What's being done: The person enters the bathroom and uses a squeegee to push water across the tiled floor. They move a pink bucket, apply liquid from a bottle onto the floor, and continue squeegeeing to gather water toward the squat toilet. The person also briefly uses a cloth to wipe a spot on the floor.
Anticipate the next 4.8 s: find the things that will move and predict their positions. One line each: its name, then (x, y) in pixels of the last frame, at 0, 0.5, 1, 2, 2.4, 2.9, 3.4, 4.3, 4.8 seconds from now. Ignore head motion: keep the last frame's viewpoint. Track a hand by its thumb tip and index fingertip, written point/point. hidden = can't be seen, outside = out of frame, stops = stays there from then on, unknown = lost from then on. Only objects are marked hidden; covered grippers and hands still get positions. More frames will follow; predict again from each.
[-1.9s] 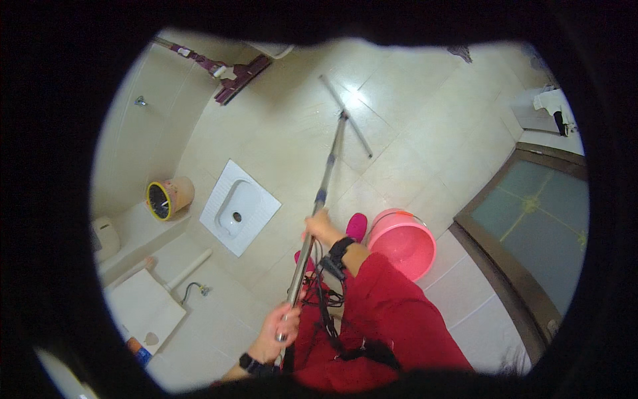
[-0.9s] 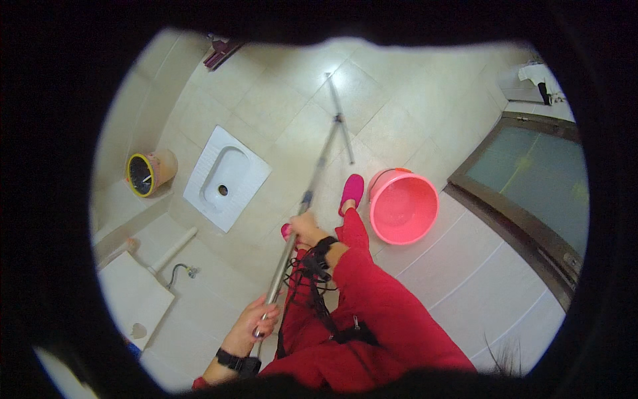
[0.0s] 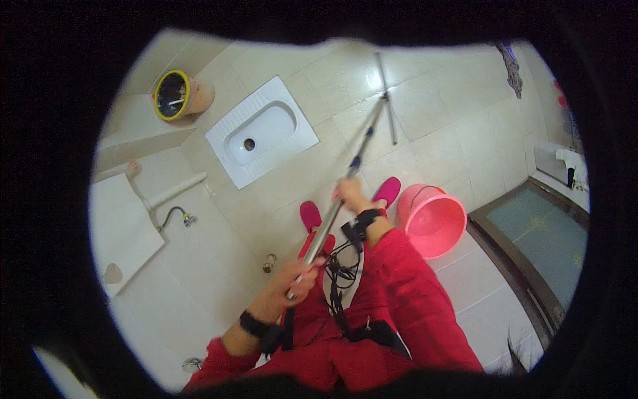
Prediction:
metal-handled floor squeegee: (356, 164) (278, 222) (290, 233) (328, 244) (242, 250) (468, 152) (430, 94) (512, 68) (389, 77)
left hand: (311, 268)/(323, 264) (249, 333)/(254, 331) (243, 322)/(234, 325) (268, 321)/(261, 323) (216, 346)/(222, 344) (433, 209)/(435, 214) (424, 163)/(437, 163) (518, 84)/(514, 84) (419, 167)/(430, 161)
right hand: (339, 198)/(337, 196) (273, 238)/(274, 239) (278, 251)/(284, 248) (306, 253)/(308, 247) (236, 256)/(238, 255) (442, 153)/(440, 157) (398, 135)/(399, 134) (497, 78)/(498, 79) (359, 129)/(363, 129)

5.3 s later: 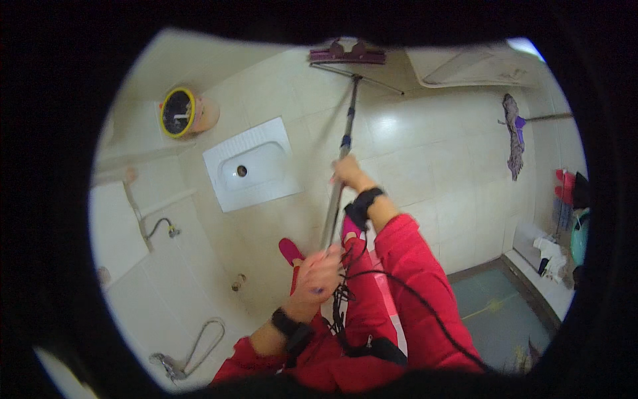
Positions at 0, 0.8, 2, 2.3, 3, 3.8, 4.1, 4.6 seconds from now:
metal-handled floor squeegee: (346, 144) (323, 220) (336, 257) (390, 265) (231, 299) (219, 345) (222, 344) (215, 340)
left hand: (323, 256)/(329, 253) (246, 347)/(255, 346) (238, 356)/(242, 353) (303, 345)/(307, 343) (214, 393)/(218, 389) outside outside (187, 398)/(183, 398)
right hand: (331, 170)/(338, 170) (281, 257)/(284, 257) (288, 294)/(287, 294) (354, 292)/(350, 294) (243, 329)/(241, 327) (289, 350)/(283, 342) (278, 381)/(274, 377) (282, 387)/(290, 382)

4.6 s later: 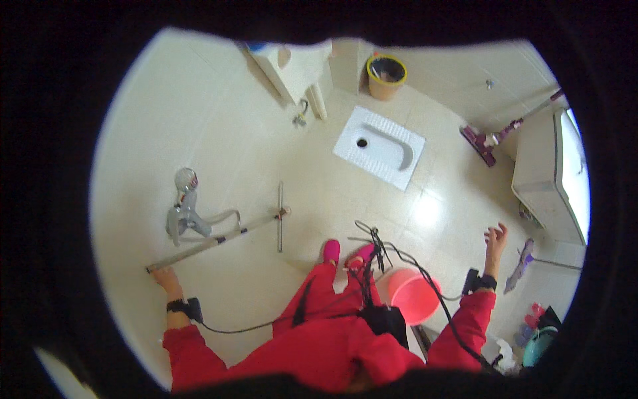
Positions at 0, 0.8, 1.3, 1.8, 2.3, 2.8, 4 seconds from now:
metal-handled floor squeegee: (220, 239) (291, 189) (291, 189) (291, 189) (291, 189) (291, 189) hidden
pale yellow cloth: hidden hidden outside outside outside (408, 24) (362, 152)
left hand: (165, 264)/(154, 261) (262, 166)/(259, 164) (384, 21)/(385, 17) outside outside (406, 23)/(403, 19) (360, 153)/(361, 152)
right hand: (491, 226)/(498, 222) (514, 243)/(512, 242) (525, 208)/(521, 210) (503, 169)/(501, 171) (497, 166)/(495, 169) (464, 126)/(464, 122) (399, 183)/(396, 181)

